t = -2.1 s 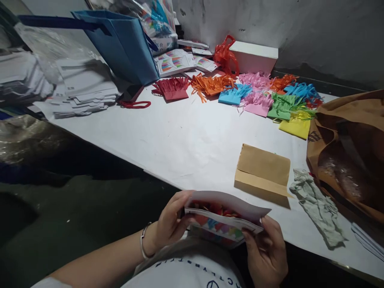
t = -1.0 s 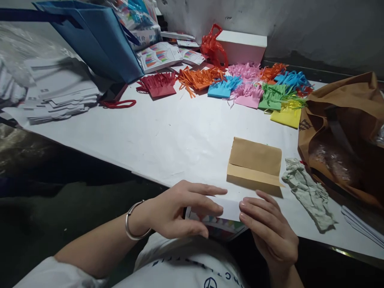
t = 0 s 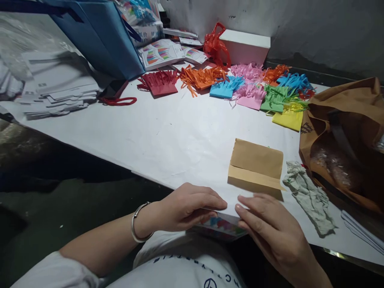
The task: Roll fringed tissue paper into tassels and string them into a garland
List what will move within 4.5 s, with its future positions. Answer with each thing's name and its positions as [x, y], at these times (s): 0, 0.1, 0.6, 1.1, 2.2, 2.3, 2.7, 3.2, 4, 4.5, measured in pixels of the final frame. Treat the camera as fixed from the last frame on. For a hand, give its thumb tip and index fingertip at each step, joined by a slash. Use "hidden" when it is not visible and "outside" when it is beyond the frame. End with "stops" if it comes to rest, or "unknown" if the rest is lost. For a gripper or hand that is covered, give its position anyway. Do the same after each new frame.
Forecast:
white tassel garland package with colorful print: [222, 222] [223, 220] [224, 224] [226, 219] [237, 224] [235, 227] [223, 213] [222, 206] stops
folded brown backing paper sheet: [256, 166] [256, 166] [256, 166] [256, 166] [256, 166] [256, 166] [256, 166] [245, 170] [236, 175] [238, 178]
left hand: [214, 216]/[231, 206] [221, 231]/[233, 194] [228, 249]/[223, 180] [227, 212]/[224, 200] [228, 214]/[235, 213] [224, 215]/[230, 214] [211, 199]/[217, 198] [215, 176]/[219, 185] [229, 167]/[233, 173] [229, 170]/[234, 176]
right hand: [247, 220]/[236, 207] [246, 223]/[231, 207] [249, 226]/[228, 211] [263, 221]/[244, 206] [256, 229]/[254, 216] [254, 228]/[251, 216] [250, 217]/[247, 195] [264, 154]/[262, 144] [246, 172]/[241, 172] [248, 168]/[244, 174]

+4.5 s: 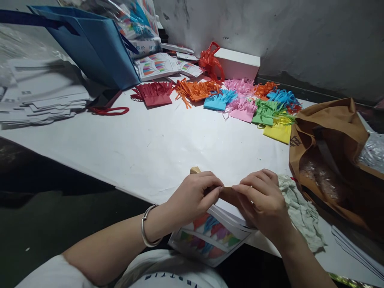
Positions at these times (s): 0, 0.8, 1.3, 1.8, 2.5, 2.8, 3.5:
white tassel garland package with colorful print: [210, 233] [211, 244] [199, 244] [199, 241] [200, 244] [200, 241] [210, 235]
folded brown backing paper sheet: [229, 195] [214, 185] stops
left hand: [219, 188]/[225, 194] [215, 234]/[219, 221] [204, 219]/[212, 216] [199, 217]/[212, 218] [207, 223]/[213, 219] [208, 218]/[214, 216] [198, 230]/[202, 198]
right hand: [238, 187]/[234, 193] [236, 233]/[259, 215] [237, 253]/[235, 261] [218, 227]/[212, 234] [219, 223]/[217, 222] [223, 225]/[218, 221] [234, 232]/[239, 218]

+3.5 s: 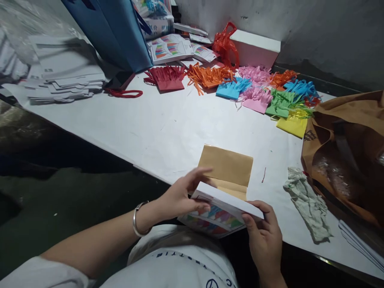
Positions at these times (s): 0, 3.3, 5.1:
white tassel garland package with colorful print: [222, 213] hidden [180, 40]
left hand: [211, 207]/[215, 179] [329, 207]/[336, 217] [271, 117]/[265, 120]
right hand: [243, 213]/[249, 202] [371, 234]/[363, 231] [270, 125]/[275, 122]

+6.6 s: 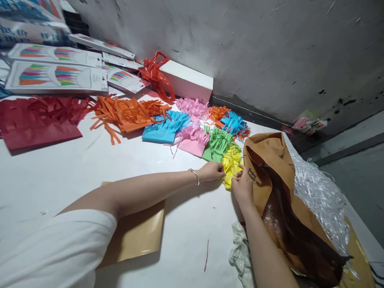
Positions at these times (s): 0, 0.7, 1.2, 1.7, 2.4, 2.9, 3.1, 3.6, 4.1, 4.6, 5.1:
left hand: [225, 176]/[223, 172] [226, 175]/[223, 174] [225, 175]/[223, 173] [225, 175]/[223, 173] [226, 176]/[221, 177] [215, 156]/[216, 153] [219, 158]/[220, 157] [224, 174]/[225, 174] stops
right hand: [236, 179]/[238, 165] [225, 172]/[228, 170] [226, 170]/[229, 167] [226, 170]/[229, 167] [237, 180]/[235, 171] [226, 178]/[224, 172] [232, 176]/[230, 172] [233, 170]/[234, 172] [236, 179]/[232, 178] [230, 173]/[229, 176] [229, 173]/[231, 174]

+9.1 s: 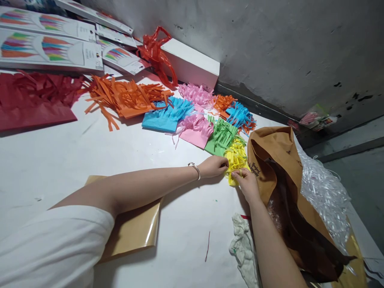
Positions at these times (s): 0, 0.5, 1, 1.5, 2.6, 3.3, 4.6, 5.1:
stack of yellow fringed tissue paper: [236, 161] [236, 161] [237, 159] [237, 160] [236, 162] [240, 162] [255, 121] [249, 151]
yellow fringed tissue sheet: hidden hidden hidden hidden hidden hidden [257, 240] [266, 273]
left hand: [225, 168]/[227, 169] [225, 168]/[227, 170] [225, 168]/[227, 170] [225, 168]/[228, 170] [227, 183]/[229, 182] [229, 182]/[233, 180] [267, 78]/[249, 91] [245, 160]/[246, 151]
right hand: [232, 170]/[233, 170] [229, 169]/[232, 170] [228, 169]/[230, 173] [229, 169]/[233, 170] [238, 169]/[240, 169] [244, 181]/[241, 186] [301, 282]/outside unknown

